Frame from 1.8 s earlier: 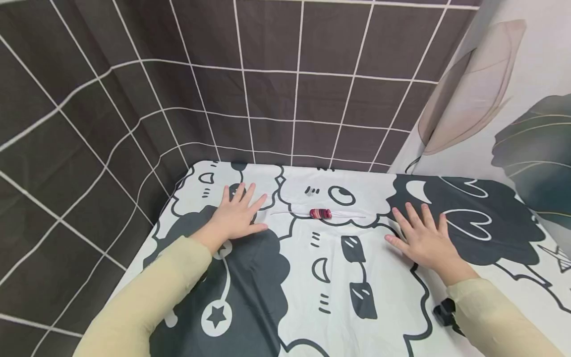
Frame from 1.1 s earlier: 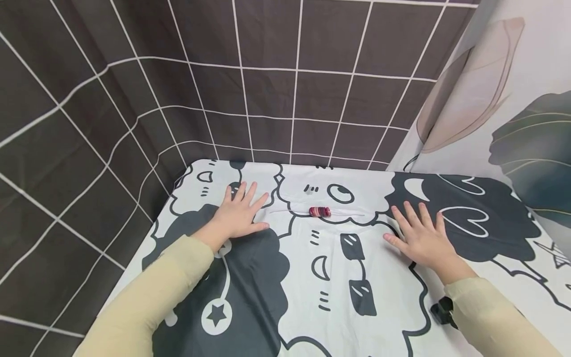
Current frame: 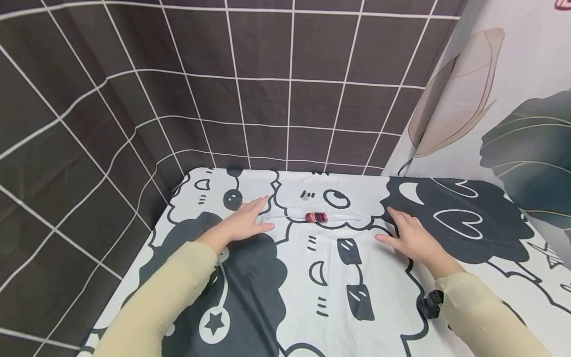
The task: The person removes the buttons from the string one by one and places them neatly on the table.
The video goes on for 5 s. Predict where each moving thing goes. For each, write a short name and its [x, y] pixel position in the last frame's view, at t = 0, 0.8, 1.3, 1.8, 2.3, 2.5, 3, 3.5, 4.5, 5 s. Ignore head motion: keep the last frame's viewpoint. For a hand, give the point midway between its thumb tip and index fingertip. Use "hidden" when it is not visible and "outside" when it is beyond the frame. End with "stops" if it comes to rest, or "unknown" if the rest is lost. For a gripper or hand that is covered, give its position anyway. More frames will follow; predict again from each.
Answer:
left hand: [273, 210] [279, 207] [284, 208] [287, 210] [288, 212] [290, 214] [299, 213] [302, 213] [313, 215] [314, 214]
right hand: [388, 223] [376, 222] [367, 221] [358, 218] [355, 218] [353, 218] [350, 219] [346, 219] [334, 218] [332, 218]

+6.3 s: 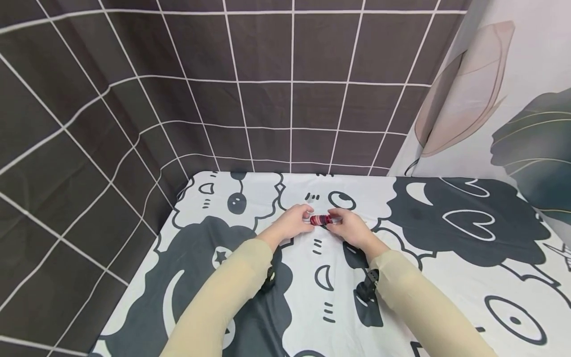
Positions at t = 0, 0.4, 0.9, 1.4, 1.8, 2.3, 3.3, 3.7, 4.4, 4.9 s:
left hand: [318, 219] [320, 219] [320, 220] [322, 220] [323, 220] [322, 222] [328, 217] [327, 215] stops

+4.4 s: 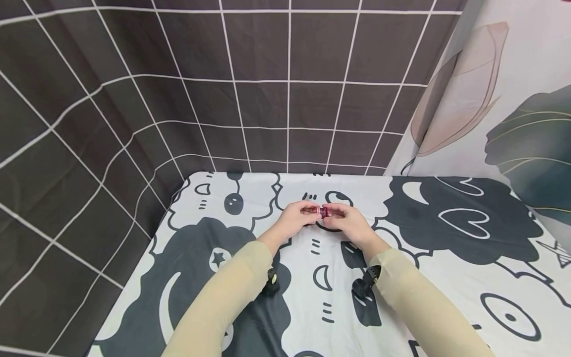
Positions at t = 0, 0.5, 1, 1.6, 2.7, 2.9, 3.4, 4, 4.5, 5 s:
string of buttons: [320, 211] [320, 210] [319, 210] [317, 210] [314, 212] [314, 211] [311, 211] stops
red button: hidden hidden hidden hidden hidden hidden [327, 212] [333, 211] [340, 212] [346, 210]
right hand: [327, 214] [327, 212] [326, 213] [323, 213] [325, 215] [325, 214] [328, 214] [334, 213] [341, 212] [347, 212]

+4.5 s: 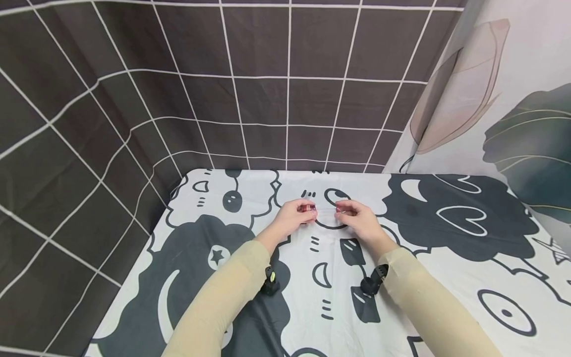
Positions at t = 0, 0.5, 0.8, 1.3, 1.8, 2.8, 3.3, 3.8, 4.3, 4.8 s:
red button: [339, 209] [345, 208] [351, 209] [356, 208] [362, 208] [376, 209] [382, 209] [388, 208] [399, 208] [407, 209]
right hand: [340, 210] [347, 209] [353, 209] [357, 209] [363, 210] [379, 212] [385, 213] [392, 209] [403, 209] [411, 209]

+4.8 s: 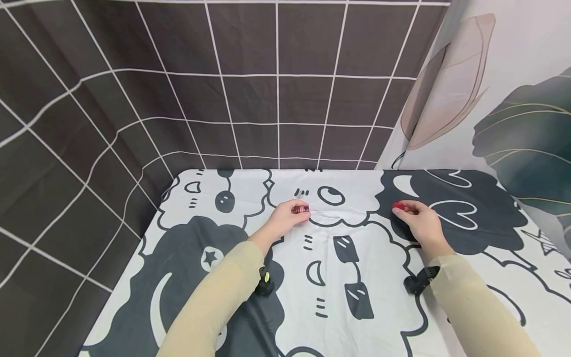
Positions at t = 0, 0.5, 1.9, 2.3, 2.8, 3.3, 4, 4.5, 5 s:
red button: [399, 205] [405, 206] [408, 215] [408, 213] hidden hidden hidden [408, 215] [408, 215]
right hand: [403, 205] [410, 207] [413, 218] [415, 213] [404, 206] [391, 206] [375, 211] [364, 214] [350, 216]

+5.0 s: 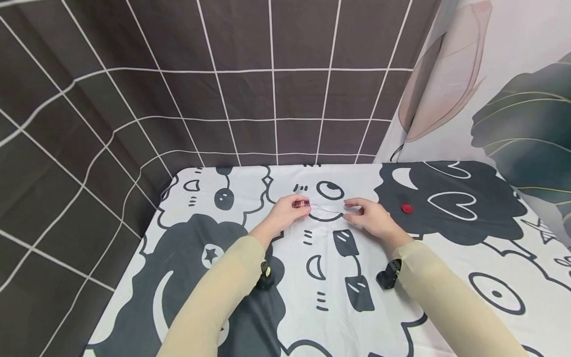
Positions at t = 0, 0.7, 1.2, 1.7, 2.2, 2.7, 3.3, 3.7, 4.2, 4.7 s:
right hand: [349, 211] [342, 211] [335, 212] [329, 213] [322, 212] [317, 213] [313, 209] [315, 209] [321, 206] [325, 208]

